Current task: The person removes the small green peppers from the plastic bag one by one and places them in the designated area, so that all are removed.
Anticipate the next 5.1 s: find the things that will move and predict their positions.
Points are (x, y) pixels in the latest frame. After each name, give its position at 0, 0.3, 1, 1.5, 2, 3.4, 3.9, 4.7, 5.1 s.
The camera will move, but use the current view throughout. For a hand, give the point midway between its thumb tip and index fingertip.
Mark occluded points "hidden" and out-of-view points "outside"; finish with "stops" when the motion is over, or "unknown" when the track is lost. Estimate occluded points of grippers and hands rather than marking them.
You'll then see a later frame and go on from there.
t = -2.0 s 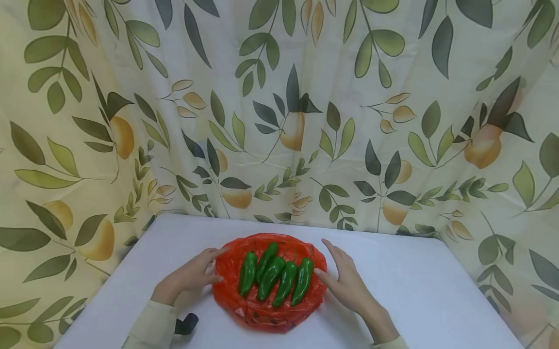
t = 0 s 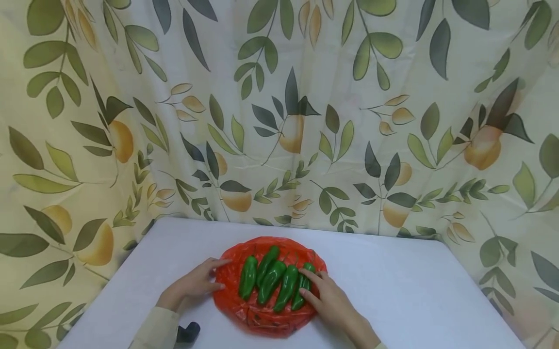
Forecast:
small green pepper: (303, 285) (306, 284) (317, 275) (331, 272) (350, 269) (346, 278) stops
right hand: (306, 280) (309, 278) (323, 267) (338, 262) (355, 260) (352, 271) (353, 270) (358, 262) (351, 259)

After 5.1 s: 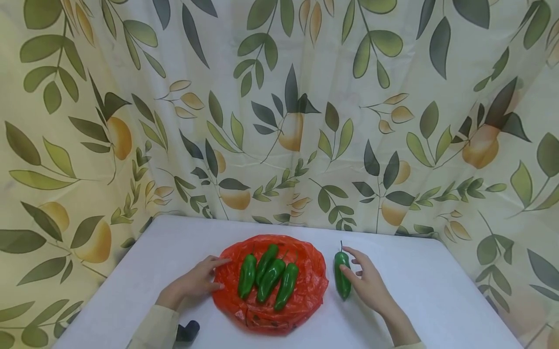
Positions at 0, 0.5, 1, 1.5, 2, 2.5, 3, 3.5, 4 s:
small green pepper: (287, 286) (287, 286) (287, 286) (287, 286) (287, 286) (287, 286) (289, 288) (287, 288) (300, 277)
right hand: (350, 257) (330, 262) (314, 262) (303, 268) (296, 281) (293, 283) (293, 287) (292, 288) (302, 278)

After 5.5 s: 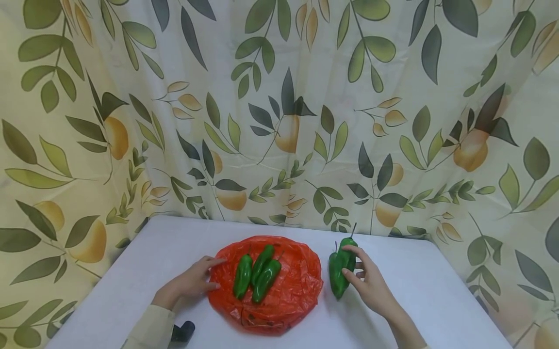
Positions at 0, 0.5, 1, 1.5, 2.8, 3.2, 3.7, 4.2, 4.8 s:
small green pepper: (347, 262) (356, 269) (358, 275) (359, 279) (357, 280) (360, 280) (362, 279) stops
right hand: (351, 259) (362, 260) (364, 267) stops

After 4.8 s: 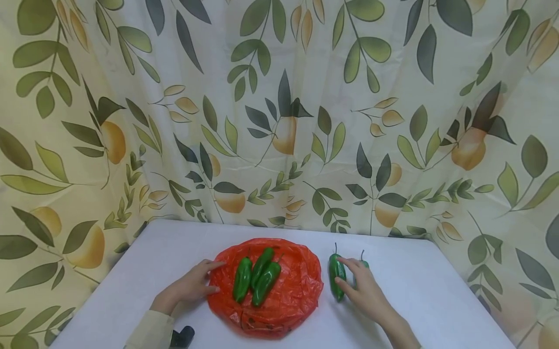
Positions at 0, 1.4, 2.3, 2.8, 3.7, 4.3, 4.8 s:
right hand: (345, 268) (328, 276) (293, 275) (277, 270) (273, 281) (272, 282) (277, 282)

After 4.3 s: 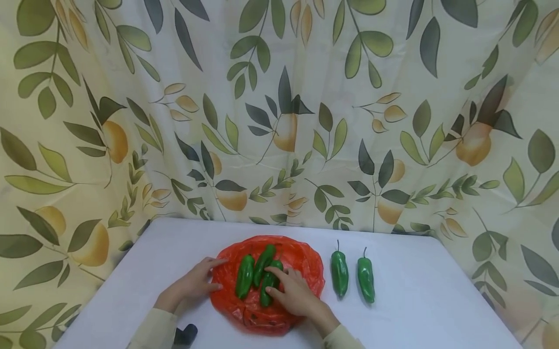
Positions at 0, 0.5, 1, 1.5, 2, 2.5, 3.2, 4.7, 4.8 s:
small green pepper: (270, 283) (278, 284) (282, 278) (293, 273) (295, 267) (306, 265) (348, 271) (381, 274) (381, 274)
right hand: (274, 279) (279, 280) (284, 278) (294, 268) (299, 261) (310, 258) (351, 261) (382, 264) (383, 264)

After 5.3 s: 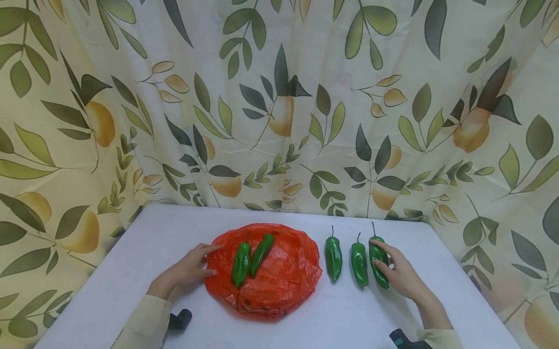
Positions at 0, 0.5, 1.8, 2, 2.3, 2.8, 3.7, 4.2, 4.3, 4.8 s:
small green pepper: (379, 262) (383, 266) (386, 268) stops
right hand: (381, 251) (387, 256) (392, 255) (392, 254) (392, 253) (392, 247) (362, 245) (343, 250) (338, 251) (306, 254)

